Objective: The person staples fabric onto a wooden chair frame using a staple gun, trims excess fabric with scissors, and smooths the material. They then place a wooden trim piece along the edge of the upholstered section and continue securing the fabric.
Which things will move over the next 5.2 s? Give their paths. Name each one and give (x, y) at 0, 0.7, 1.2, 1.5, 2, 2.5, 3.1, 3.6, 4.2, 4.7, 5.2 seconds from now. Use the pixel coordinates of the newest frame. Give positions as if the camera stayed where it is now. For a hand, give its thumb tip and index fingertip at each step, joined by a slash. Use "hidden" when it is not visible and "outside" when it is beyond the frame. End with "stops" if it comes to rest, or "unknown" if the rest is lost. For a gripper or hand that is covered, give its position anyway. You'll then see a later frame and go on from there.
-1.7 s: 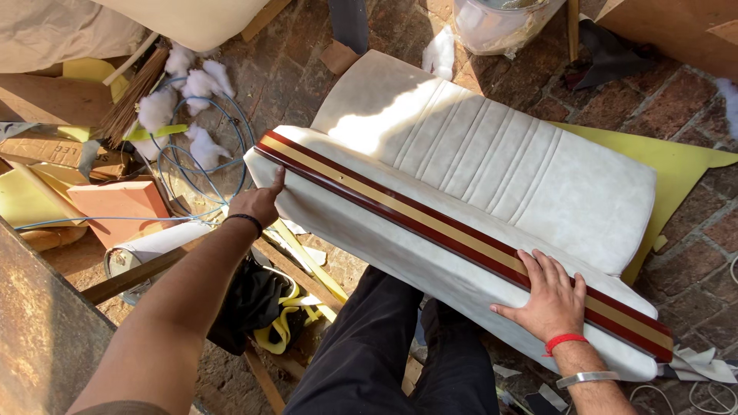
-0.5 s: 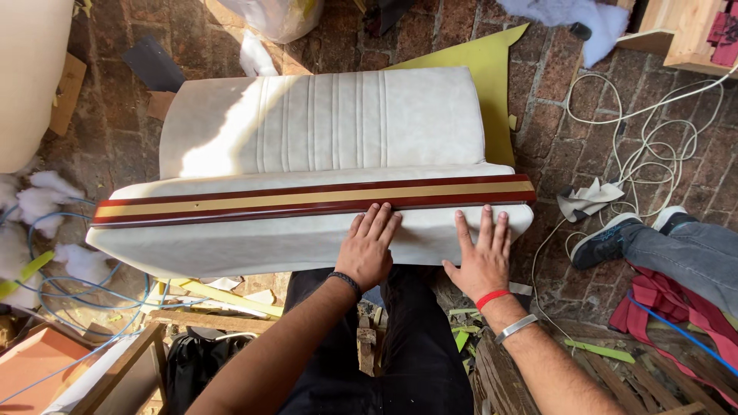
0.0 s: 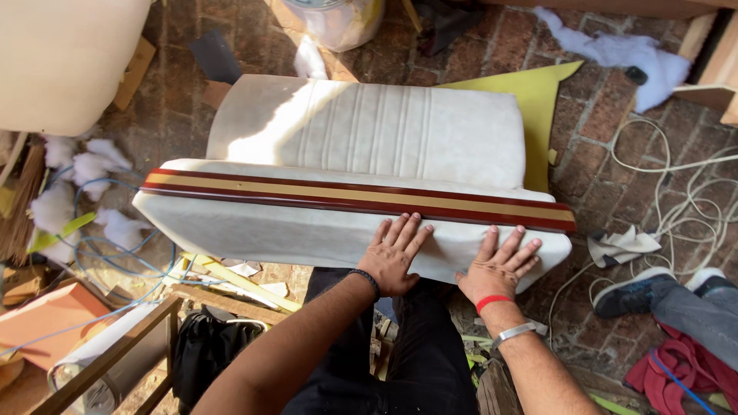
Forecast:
grey upholstered chair section with wooden trim: (357, 190) (295, 158) (253, 147) (257, 153) (296, 169) (362, 194) (379, 198) (394, 173) (444, 153) (411, 147) (455, 241)
left hand: (413, 276)/(425, 225) (164, 183)/(149, 181) (161, 180)/(156, 183) (155, 181)/(156, 179) (366, 220)/(342, 179) (365, 239)/(350, 182) (361, 195)/(347, 137) (361, 167)/(348, 116) (354, 95)/(336, 64) (341, 79)/(314, 38) (420, 270)/(426, 235)
right hand: (455, 276)/(498, 227) (355, 237)/(368, 182) (351, 234)/(362, 174) (346, 234)/(359, 173) (359, 228)/(355, 178) (460, 256)/(496, 209) (476, 222)/(531, 165) (482, 205)/(536, 138) (430, 221)/(471, 186) (433, 254)/(447, 247) (437, 407)/(446, 407)

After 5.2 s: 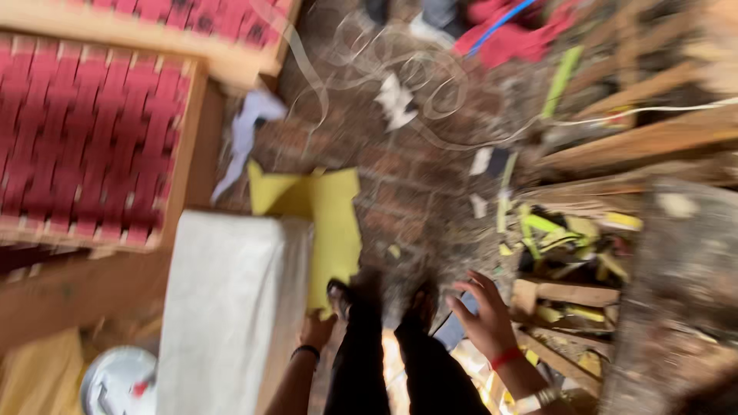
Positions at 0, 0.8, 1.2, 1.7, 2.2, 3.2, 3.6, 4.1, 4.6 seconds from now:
grey upholstered chair section with wooden trim: (233, 317) (233, 317) (233, 317) (233, 317) (233, 317) (233, 317) (149, 371) (217, 326) (247, 322)
blue pneumatic staple gun: hidden (695, 374) outside outside (731, 217) stops
left hand: (344, 308)/(320, 299) (390, 327)/(379, 317) (356, 348)/(347, 337) (331, 366)/(323, 353) (301, 381)/(294, 371) outside (139, 388)/(143, 389) (176, 358)/(190, 370) (214, 374)/(222, 372)
right hand: (456, 306)/(463, 293) (652, 391)/outside outside outside (609, 205)/(632, 192) (304, 345)/(309, 340) (257, 331)/(279, 313) (260, 332)/(272, 331) (291, 352)/(306, 352)

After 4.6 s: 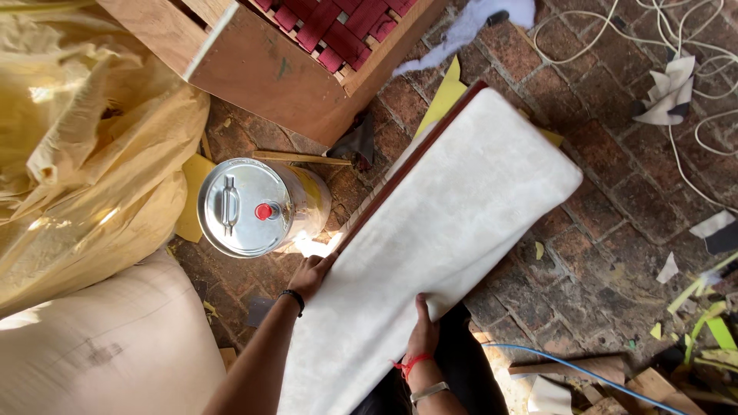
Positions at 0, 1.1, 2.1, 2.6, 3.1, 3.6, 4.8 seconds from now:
grey upholstered chair section with wooden trim: (415, 242) hidden outside outside hidden hidden outside
right hand: (427, 297)/(426, 302) outside unknown

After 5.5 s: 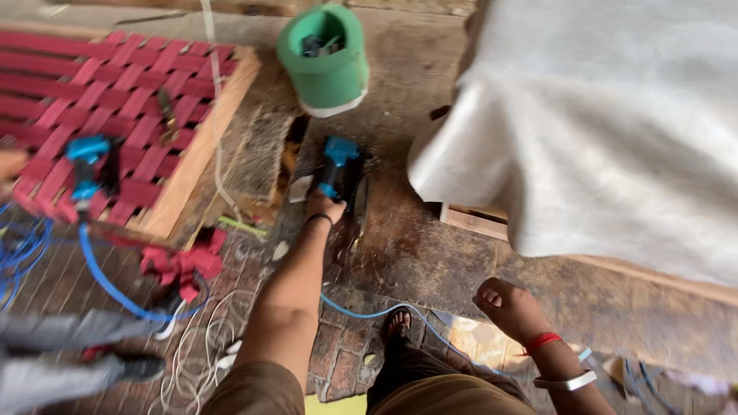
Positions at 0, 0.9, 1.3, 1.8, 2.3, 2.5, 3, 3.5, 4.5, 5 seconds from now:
grey upholstered chair section with wooden trim: (611, 138) (611, 138) (611, 138) (611, 138) (584, 159) (579, 156) (590, 142) (584, 144) (590, 132) (585, 137)
blue pneumatic staple gun: (338, 165) (474, 281) outside outside outside outside outside outside outside outside
left hand: (345, 201)/(319, 188) (464, 332)/(449, 321) outside outside outside outside outside outside outside outside
right hand: (477, 304)/(481, 302) outside/(625, 404) outside outside outside outside outside outside outside outside

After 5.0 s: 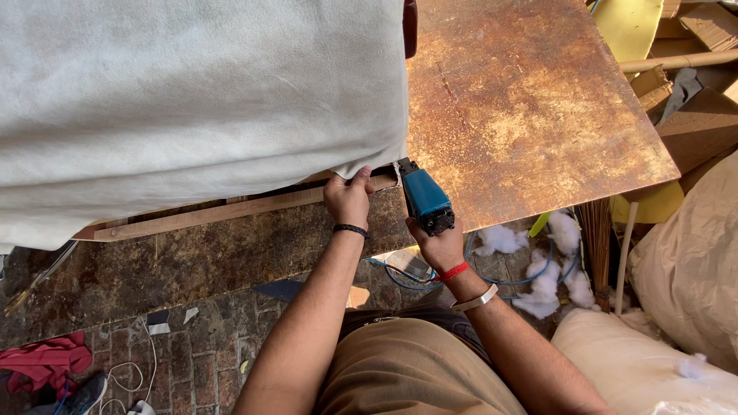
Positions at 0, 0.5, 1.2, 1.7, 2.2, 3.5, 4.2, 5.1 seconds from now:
grey upholstered chair section with wooden trim: (196, 104) (197, 104) (209, 108) (208, 109) (201, 106) (196, 98) (232, 60) (233, 59)
blue pneumatic staple gun: (426, 198) (411, 195) (413, 200) (401, 204) (394, 203) (431, 166) (345, 173) (345, 173)
left hand: (368, 164)/(365, 165) (364, 155)/(356, 166) (386, 170)/(385, 182) (382, 162)/(383, 177) (379, 163)/(379, 177) (381, 164)/(383, 168) (195, 180)/(200, 163) (168, 183)/(164, 171)
right hand: (408, 222)/(415, 220) (397, 215)/(406, 214) (399, 217)/(410, 216) (391, 219)/(402, 212) (387, 219)/(397, 212) (435, 188)/(451, 172) (331, 213)/(332, 207) (268, 177)/(263, 173)

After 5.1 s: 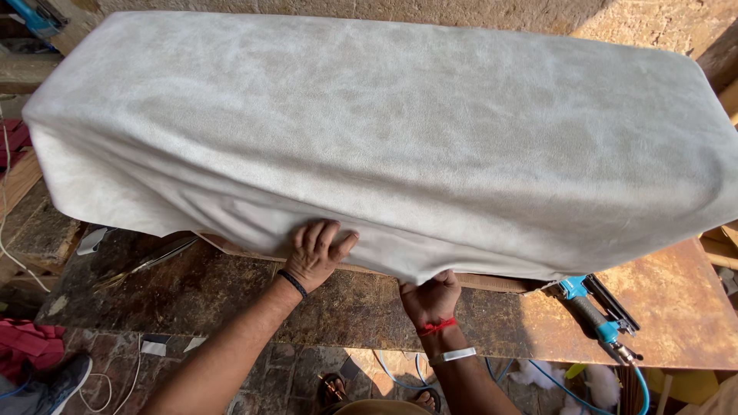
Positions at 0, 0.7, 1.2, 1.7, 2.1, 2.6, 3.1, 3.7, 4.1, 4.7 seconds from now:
grey upholstered chair section with wooden trim: (386, 150) (367, 144) (363, 128) (368, 108) (369, 114) (387, 119) (406, 154) (502, 194) (475, 181) (477, 192)
left hand: (337, 239)/(354, 232) (357, 174)/(348, 161) (371, 203)/(372, 192) (365, 189)/(375, 190) (357, 197)/(369, 195) (359, 209)/(360, 195) (343, 68)/(341, 93) (701, 155)/outside (616, 144)/(674, 104) (636, 84)/(624, 121)
right hand: (432, 266)/(430, 261) (421, 280)/(419, 254) (440, 217)/(443, 188) (394, 212)/(423, 187) (423, 220)/(438, 191) (493, 243)/(491, 213) (475, 252)/(477, 255) (470, 296)/(472, 297) (506, 311)/(520, 319) (591, 341)/(575, 321)

